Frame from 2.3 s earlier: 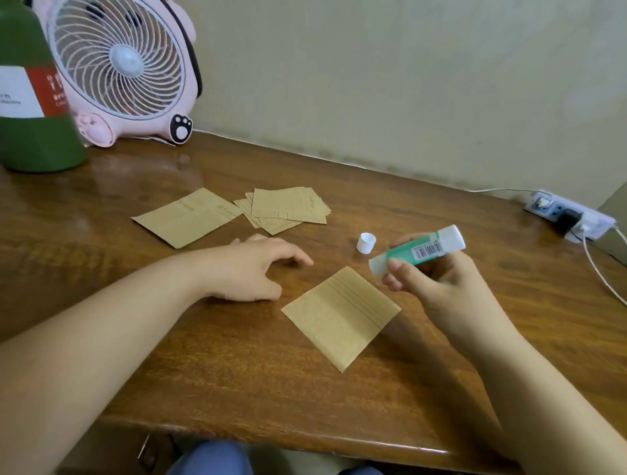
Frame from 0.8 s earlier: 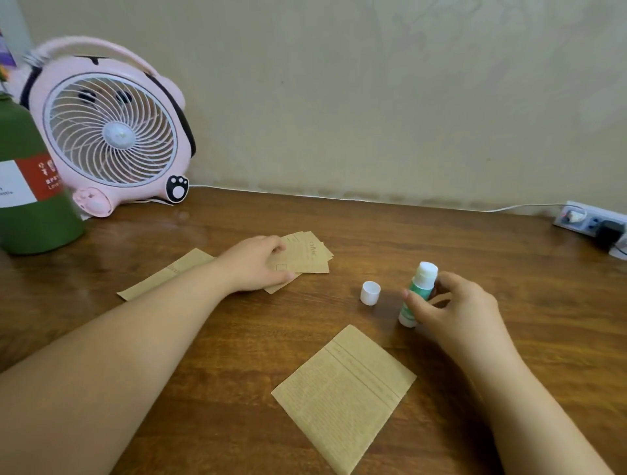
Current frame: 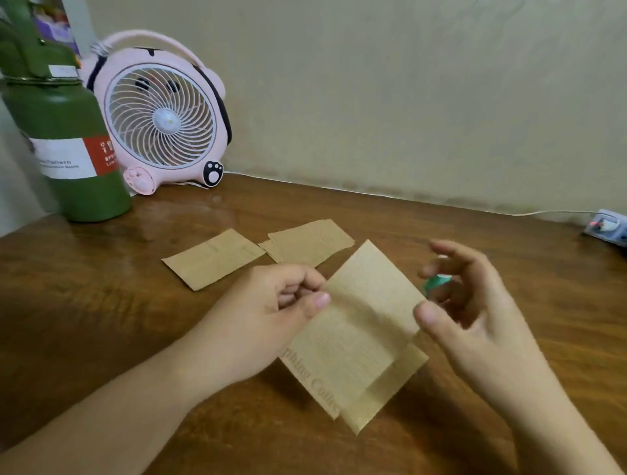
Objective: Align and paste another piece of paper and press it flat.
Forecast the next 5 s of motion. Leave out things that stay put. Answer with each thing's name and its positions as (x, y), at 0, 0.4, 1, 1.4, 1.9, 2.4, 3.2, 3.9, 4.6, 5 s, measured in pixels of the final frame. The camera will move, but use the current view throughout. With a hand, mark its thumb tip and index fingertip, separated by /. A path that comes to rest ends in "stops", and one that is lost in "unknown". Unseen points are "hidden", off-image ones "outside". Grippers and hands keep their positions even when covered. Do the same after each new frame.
brown paper sheet with 'Graphing Collect' heading: (353, 325) (395, 330) (366, 354) (362, 360) (362, 359) (362, 358) (364, 364) (356, 373) (356, 374) (348, 375)
left hand: (332, 292)/(340, 305) (329, 404)/(329, 404) (321, 432)/(323, 418) (322, 435)/(325, 409) (328, 437)/(333, 408) (330, 438)/(330, 403) (331, 438)/(329, 410) (319, 444)/(321, 413) (322, 444)/(329, 412) (321, 445)/(324, 417)
right hand: (410, 300)/(421, 256) (414, 317)/(411, 334) (388, 337)/(391, 351) (384, 338)/(391, 354) (382, 338)/(389, 353) (384, 339)/(387, 350) (400, 336)/(411, 345) (409, 345)/(418, 358) (407, 351)/(421, 344) (368, 384)/(368, 385)

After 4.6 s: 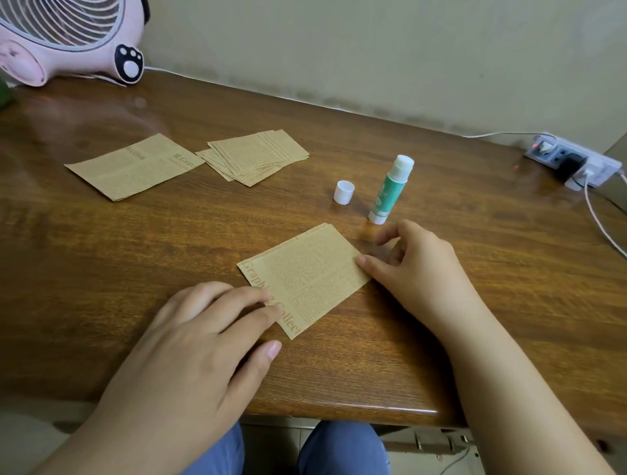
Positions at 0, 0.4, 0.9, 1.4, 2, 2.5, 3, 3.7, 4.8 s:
brown paper sheet with 'Graphing Collect' heading: (307, 277) (299, 276) (295, 274) (293, 277) (295, 277) (298, 278) (303, 277) (296, 281) (311, 282)
left hand: (272, 342)/(279, 315) (269, 340)/(274, 318) (267, 346)/(272, 328) (268, 347)/(265, 318) (269, 344)/(258, 307) (269, 347)/(256, 309) (269, 345)/(256, 308) (268, 347)/(256, 310) (293, 272)/(284, 215)
right hand: (358, 256)/(373, 248) (319, 286)/(319, 287) (274, 289)/(274, 290) (284, 269)/(281, 270) (271, 265)/(269, 265) (297, 247)/(295, 250) (320, 229)/(320, 233) (285, 246)/(285, 249) (334, 263)/(311, 243)

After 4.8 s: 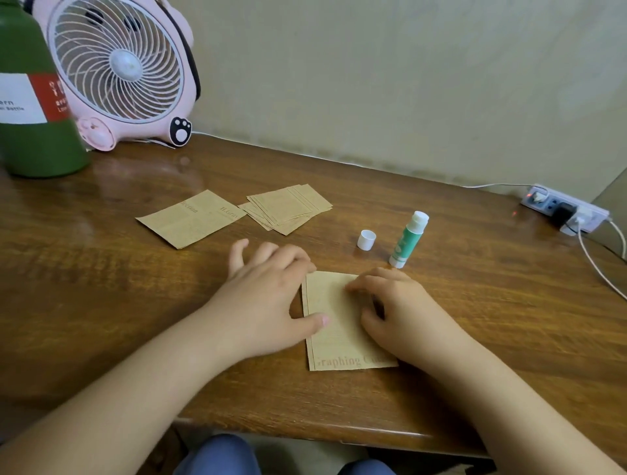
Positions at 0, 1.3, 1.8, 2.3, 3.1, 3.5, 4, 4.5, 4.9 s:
brown paper sheet with 'Graphing Collect' heading: (347, 320) (337, 324) (330, 315) (333, 314) (329, 313) (331, 310) (319, 298) (313, 301) (309, 304)
left hand: (337, 311)/(322, 261) (331, 323)/(312, 267) (328, 318)/(281, 306) (321, 296)/(313, 288) (305, 300)/(302, 288) (303, 312)/(286, 306) (324, 302)/(313, 281) (318, 305)/(291, 248) (315, 308)/(279, 246)
right hand: (366, 303)/(344, 285) (318, 273)/(312, 277) (339, 311)/(328, 290) (342, 290)/(315, 275) (343, 289)/(323, 274) (358, 302)/(349, 276) (342, 291)/(319, 285) (316, 271)/(297, 254) (302, 269)/(277, 260)

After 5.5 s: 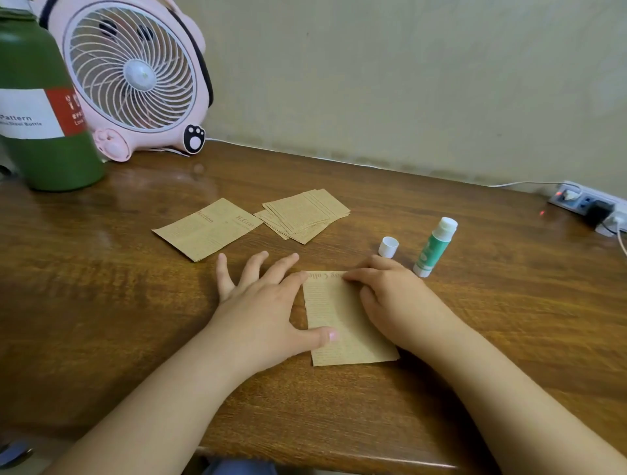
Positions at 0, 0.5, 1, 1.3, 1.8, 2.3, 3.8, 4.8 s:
right hand: (365, 281)/(340, 268) (366, 283)/(351, 285) (373, 281)/(349, 277) (387, 302)/(358, 300) (389, 301)/(368, 305) (425, 372)/(394, 354) (380, 322)/(376, 257) (405, 358)/(368, 335)

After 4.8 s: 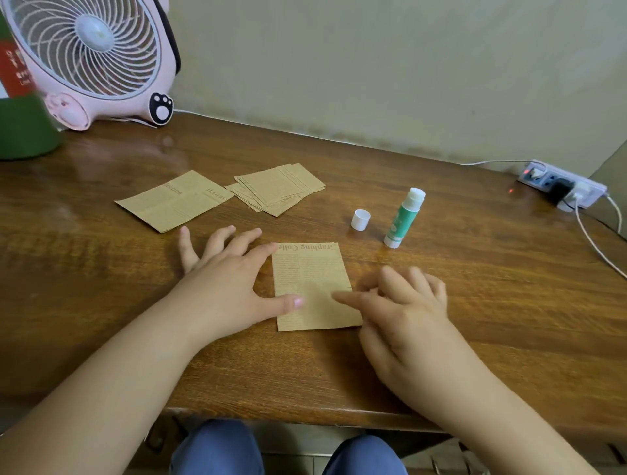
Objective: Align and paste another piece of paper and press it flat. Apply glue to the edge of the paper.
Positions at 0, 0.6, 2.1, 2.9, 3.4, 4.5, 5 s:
brown paper sheet with 'Graphing Collect' heading: (312, 286) (314, 286) (309, 306) (315, 302) (286, 246) (165, 214) (158, 208)
brown paper sheet with ruled lines: hidden hidden hidden hidden hidden (256, 182) (303, 256)
left hand: (307, 295)/(282, 234) (306, 294)/(297, 229) (281, 330)/(279, 266) (293, 311)/(292, 235) (237, 230)/(242, 225) (151, 208)/(155, 203) (179, 213)/(188, 207)
right hand: (368, 318)/(335, 299) (360, 332)/(344, 302) (344, 292)/(330, 276) (323, 314)/(339, 225) (305, 250)/(333, 185) (277, 185)/(270, 161) (325, 282)/(330, 279)

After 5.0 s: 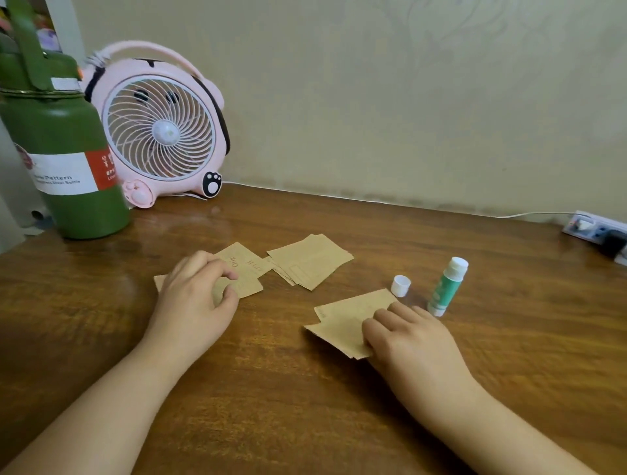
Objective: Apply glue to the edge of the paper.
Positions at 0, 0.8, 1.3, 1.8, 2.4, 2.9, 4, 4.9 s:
green and white glue stick: (448, 287) (448, 287) (448, 287) (448, 287) (466, 305) (431, 294) (431, 308) (449, 347)
brown paper sheet with ruled lines: (348, 331) (385, 362) (400, 366) (406, 378) (385, 382) (381, 384) stops
brown printed paper sheet: (358, 307) (375, 337) (333, 294) (321, 298) stops
brown paper sheet with bold heading: (311, 260) (333, 295) (322, 321) hidden hidden hidden hidden hidden
left hand: (231, 288)/(239, 283) (309, 307)/(309, 272) (270, 299)/(290, 302) (403, 386)/(411, 350) (417, 380)/(410, 363) (409, 375)/(407, 303) (408, 386)/(405, 316) (405, 388)/(401, 318)
right hand: (371, 359)/(378, 358) (383, 387)/(424, 387) (402, 386)/(397, 369) (464, 307)/(487, 307) (467, 305)/(457, 294) (424, 281)/(431, 298) (411, 322)/(413, 319) (428, 365)/(424, 353)

